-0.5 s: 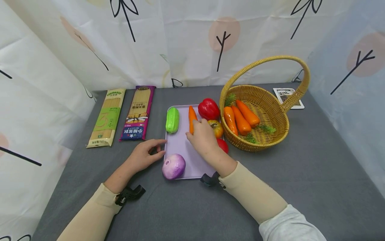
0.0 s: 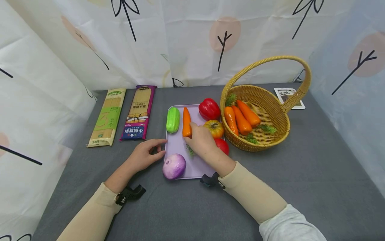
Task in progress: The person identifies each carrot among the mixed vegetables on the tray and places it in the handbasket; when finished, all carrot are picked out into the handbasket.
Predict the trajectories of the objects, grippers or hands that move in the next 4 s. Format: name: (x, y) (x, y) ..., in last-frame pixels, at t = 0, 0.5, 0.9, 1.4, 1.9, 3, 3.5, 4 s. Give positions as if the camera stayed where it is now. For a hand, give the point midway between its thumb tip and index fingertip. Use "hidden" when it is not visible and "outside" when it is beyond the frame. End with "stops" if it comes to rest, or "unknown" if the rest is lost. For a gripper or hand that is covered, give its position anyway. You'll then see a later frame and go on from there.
orange carrot with green leaves: (187, 125) (185, 123) (187, 118) (190, 101) (212, 86) (292, 90) (287, 97) (266, 107)
right hand: (186, 131) (190, 134) (193, 123) (200, 108) (226, 100) (313, 105) (303, 106) (278, 110)

